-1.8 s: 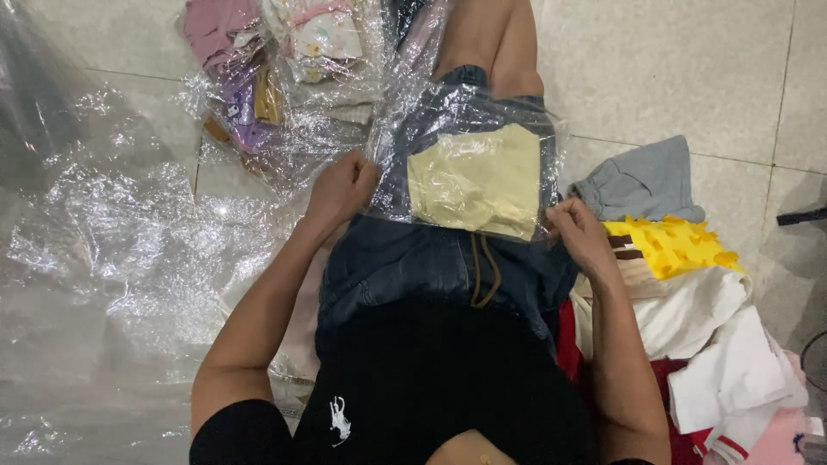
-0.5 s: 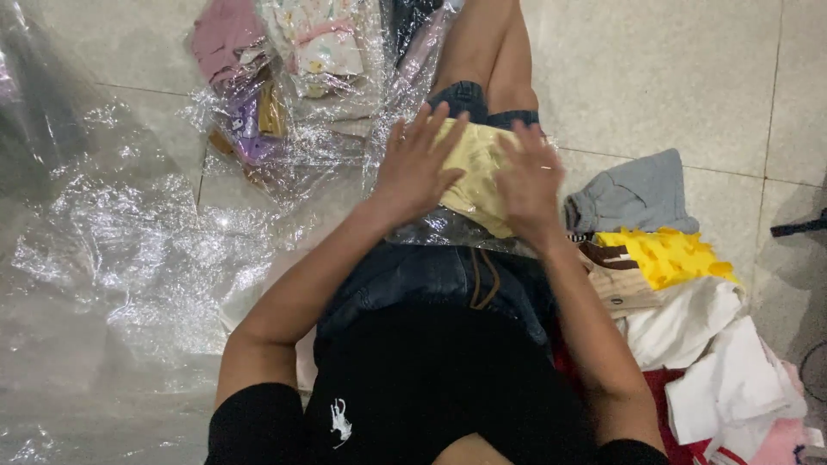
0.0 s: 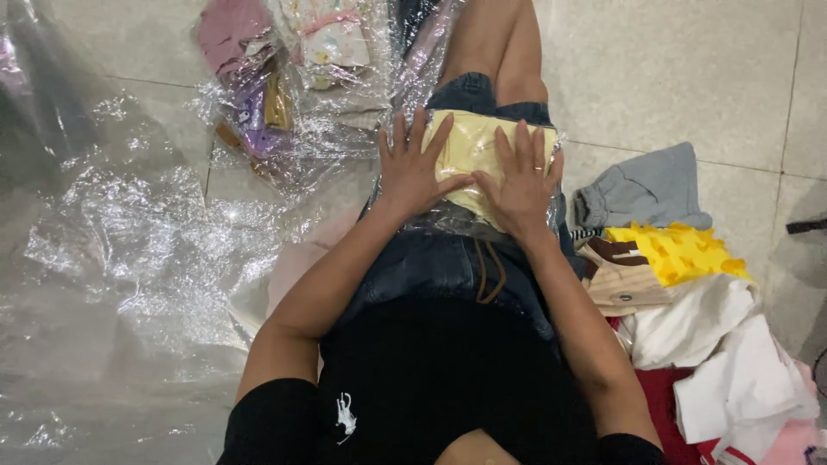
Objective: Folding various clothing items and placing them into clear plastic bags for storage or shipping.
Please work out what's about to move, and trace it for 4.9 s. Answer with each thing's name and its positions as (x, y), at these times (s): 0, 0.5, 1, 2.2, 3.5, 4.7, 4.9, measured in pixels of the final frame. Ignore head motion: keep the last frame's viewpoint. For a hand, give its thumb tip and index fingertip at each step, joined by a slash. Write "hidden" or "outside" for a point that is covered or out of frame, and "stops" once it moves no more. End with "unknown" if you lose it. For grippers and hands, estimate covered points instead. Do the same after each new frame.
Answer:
pale yellow garment in clear bag: (481, 168) (484, 167) (426, 1) (386, 11) stops
gray shorts with black logo: (643, 190) (643, 190) (643, 190) (643, 190) (487, 164) (481, 170) (478, 174)
left hand: (475, 184)/(450, 119) (407, 167)/(397, 179) (334, 65)/(293, 52) (471, 171)/(478, 150) (433, 148)/(431, 127) (402, 187)/(415, 136) (392, 186)/(413, 160)
right hand: (472, 175)/(498, 132) (543, 190)/(571, 172) (594, 112)/(607, 83) (620, 210)/(649, 194) (572, 192)/(582, 170) (557, 188)/(526, 181) (535, 215)/(510, 205)

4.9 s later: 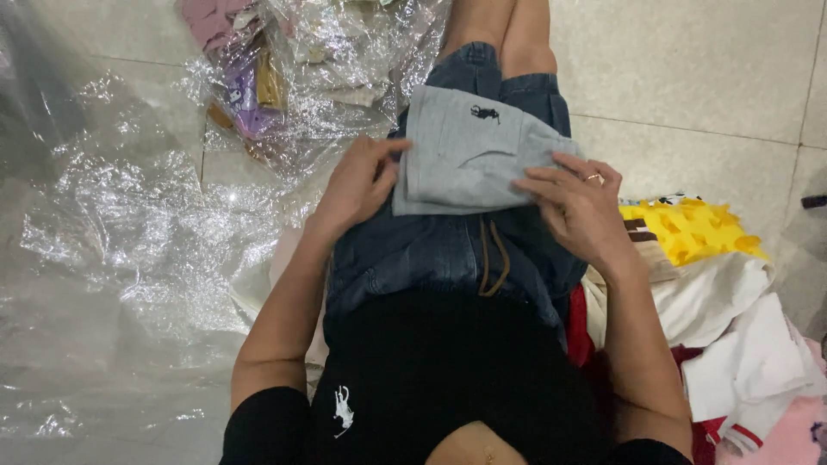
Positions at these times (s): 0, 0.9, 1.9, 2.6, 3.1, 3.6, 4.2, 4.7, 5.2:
gray shorts with black logo: (481, 152) (461, 150) (481, 156) (481, 156) (481, 156) (489, 153) (565, 193) (543, 216) (543, 111)
clear plastic bag: hidden (193, 273) (289, 152) (456, 66) (466, 59) (505, 58) (476, 69) (496, 66) (520, 85)
left hand: (390, 168)/(411, 140) (259, 273)/(201, 264) (249, 65)/(260, 78) (461, 154)/(460, 113) (421, 98)/(435, 78) (441, 80)/(454, 52) (501, 97)/(513, 85) (555, 126)/(571, 96) (571, 172)/(595, 154)
right hand: (541, 196)/(515, 186) (446, 206)/(447, 157) (426, 229)/(423, 156) (513, 125)/(485, 103) (458, 177)/(481, 103) (487, 158)/(471, 125) (588, 218)/(587, 185) (554, 201)/(546, 182) (507, 94)/(502, 92)

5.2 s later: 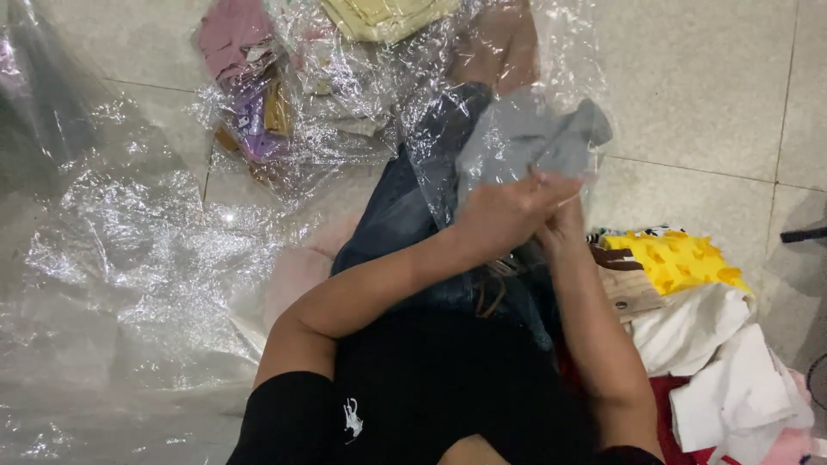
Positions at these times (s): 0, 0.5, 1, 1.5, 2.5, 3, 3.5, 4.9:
gray shorts with black logo: (532, 145) (491, 89) (499, 97) (483, 98) (513, 100) (488, 146) (481, 172) (497, 129)
clear plastic bag: (510, 123) (497, 139) (507, 159) (484, 164) (511, 145) (486, 210) (476, 164) (496, 141)
left hand: (557, 202)/(579, 186) (553, 231)/(532, 195) (442, 167)/(414, 116) (373, 161)/(385, 121) (416, 123)/(436, 116) (397, 217)/(406, 210) (376, 174)/(383, 196) (375, 117)/(377, 115)
right hand: (499, 129)/(495, 126) (513, 154)/(501, 118) (478, 269)/(464, 229) (567, 204)/(586, 159) (627, 151)/(611, 137) (585, 230)/(569, 230) (566, 204)/(564, 219) (590, 155)/(606, 149)

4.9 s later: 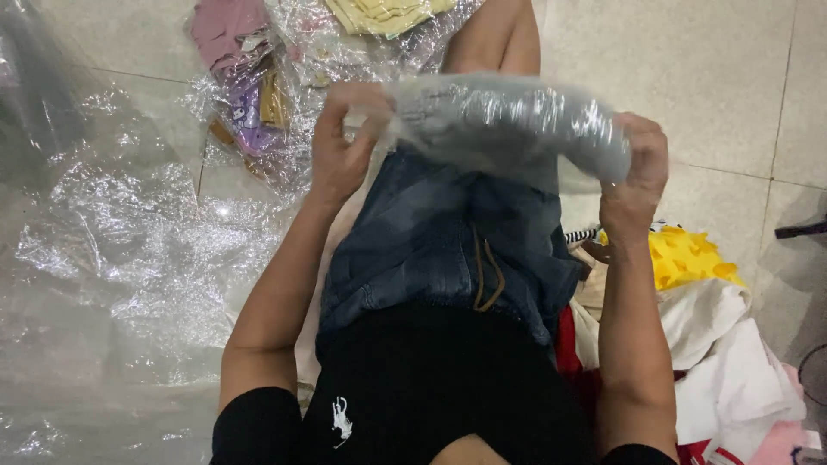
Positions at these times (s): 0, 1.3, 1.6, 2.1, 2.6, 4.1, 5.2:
gray shorts with black logo: (507, 123) (480, 164) (483, 165) (494, 165) (450, 176) (403, 46) (403, 46)
clear plastic bag: (504, 136) (478, 164) (479, 165) (492, 168) (450, 179) (401, 49) (401, 49)
left hand: (381, 109)/(383, 108) (458, 156)/(435, 105) (442, 159)/(369, 114) (422, 170)/(380, 143) (373, 191)/(371, 190) (582, 229)/(596, 225) (643, 364)/(735, 374)
right hand: (600, 151)/(616, 145) (519, 150)/(550, 123) (514, 166)/(556, 158) (538, 188)/(554, 190) (518, 172)/(529, 164) (740, 275)/(738, 260) (816, 406)/(794, 409)

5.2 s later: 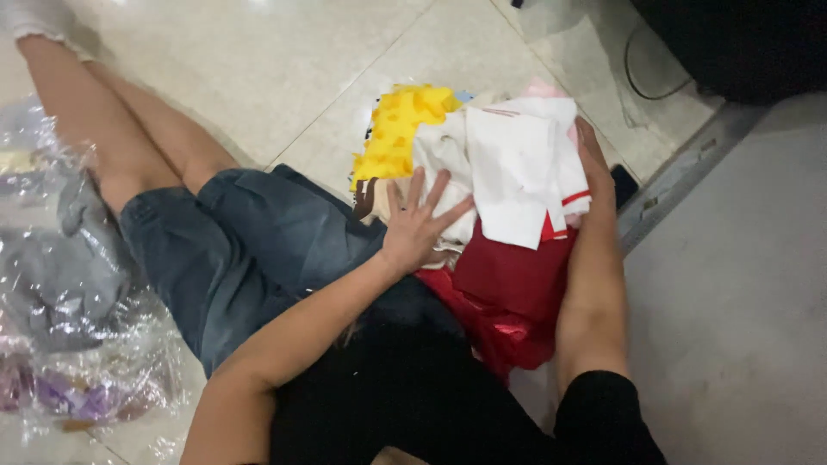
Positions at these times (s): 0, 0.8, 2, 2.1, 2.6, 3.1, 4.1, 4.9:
white shirt with red trim: (523, 168) (523, 168) (437, 144) (440, 138) (230, 312) (211, 373) (186, 368) (153, 396)
left hand: (445, 260)/(475, 203) (356, 260)/(342, 224) (273, 303)/(272, 286) (266, 307)/(264, 287) (123, 360)/(153, 309) (182, 350)/(159, 325) (144, 399)/(139, 398) outside
right hand: (567, 108)/(575, 111) (543, 72)/(541, 72) (440, 100)/(482, 75) (444, 75)/(486, 44) (218, 390)/(182, 380) outside (151, 360)/(153, 339) (168, 405)/(132, 391)

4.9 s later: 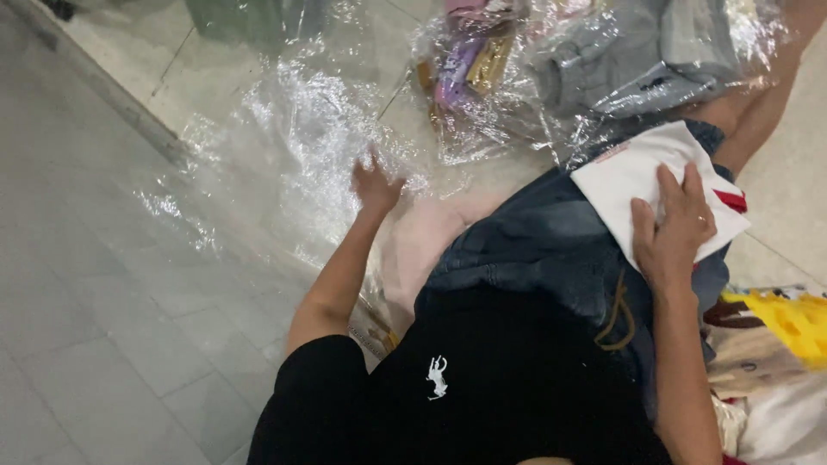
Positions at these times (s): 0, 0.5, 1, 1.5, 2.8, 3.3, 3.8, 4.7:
white shirt with red trim: (656, 191) (653, 193) (662, 196) (711, 208) (792, 302) (715, 271) (768, 110) (718, 103)
clear plastic bag: (329, 168) (337, 196) (416, 160) (717, 105) (732, 135) (757, 123) (787, 198) (711, 182)
left hand: (405, 176)/(368, 147) (377, 187)/(374, 194) (449, 61)/(454, 63) (713, 209)/(736, 121) (671, 165)/(697, 149) (729, 204)/(755, 188) (749, 302)/(770, 296) (598, 183)/(623, 174)
right hand: (640, 203)/(662, 169) (642, 206)/(663, 175) (648, 207)/(669, 180) (703, 183)/(712, 155) outside/(803, 292) (749, 264)/(752, 240) outside/(753, 141) (777, 231)/(782, 210)

